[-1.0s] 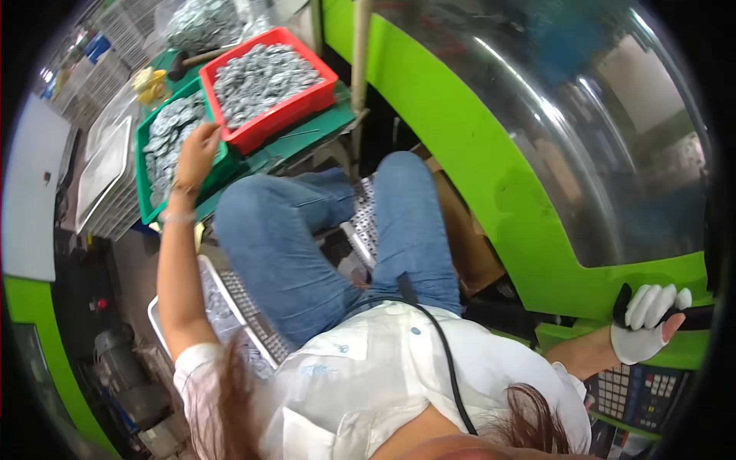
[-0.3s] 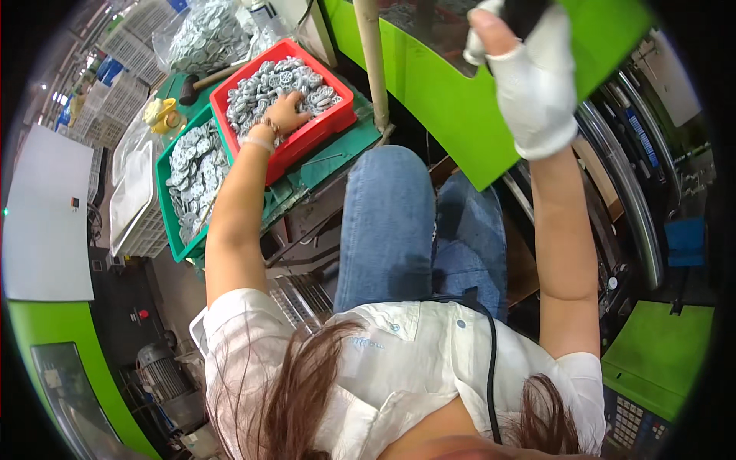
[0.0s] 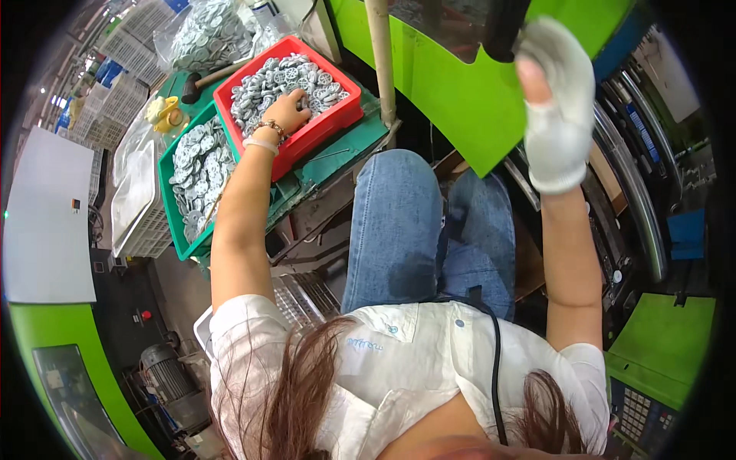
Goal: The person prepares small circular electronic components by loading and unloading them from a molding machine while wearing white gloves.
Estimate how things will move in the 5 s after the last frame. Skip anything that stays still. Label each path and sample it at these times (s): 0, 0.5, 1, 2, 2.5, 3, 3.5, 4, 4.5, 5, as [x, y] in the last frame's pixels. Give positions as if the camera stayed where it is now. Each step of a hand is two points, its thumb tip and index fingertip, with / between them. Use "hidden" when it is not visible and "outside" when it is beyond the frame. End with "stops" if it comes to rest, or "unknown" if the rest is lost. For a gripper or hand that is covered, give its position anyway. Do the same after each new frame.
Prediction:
handful of small gray discs: [299, 101] [242, 105] [367, 115] [472, 175] [443, 171] [471, 151] [478, 154] [479, 156] [482, 157] [489, 160]
left hand: [306, 112]/[303, 97] [237, 96]/[246, 90] [382, 121]/[399, 98] [495, 142]/[500, 164] [452, 133]/[466, 141] [475, 139]/[482, 144] [483, 144]/[485, 148] [485, 148]/[487, 153] [488, 151]/[490, 155] [497, 158]/[499, 161]
right hand: [523, 64]/[540, 27] [539, 158]/[531, 147] [472, 158]/[463, 135] [520, 176]/[510, 134] unknown

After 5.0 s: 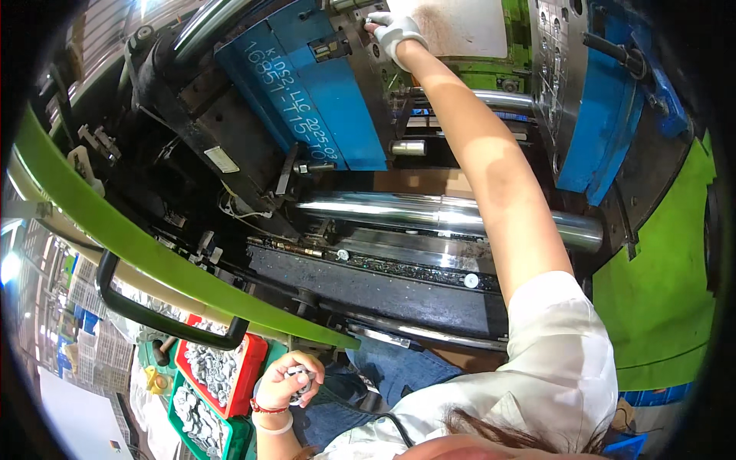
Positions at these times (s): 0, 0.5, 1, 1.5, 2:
handful of small gray discs: [299, 382] [348, 373] [359, 317] [352, 321] [354, 320]
left hand: [303, 377]/[313, 371] [364, 370]/[372, 348] [325, 278]/[356, 270] [340, 280]/[361, 275] [351, 283]/[368, 295]
right hand: [366, 27]/[368, 17] [401, 21]/[403, 6] [366, 289]/[357, 275] [384, 274]/[360, 278] [374, 290]/[351, 259]

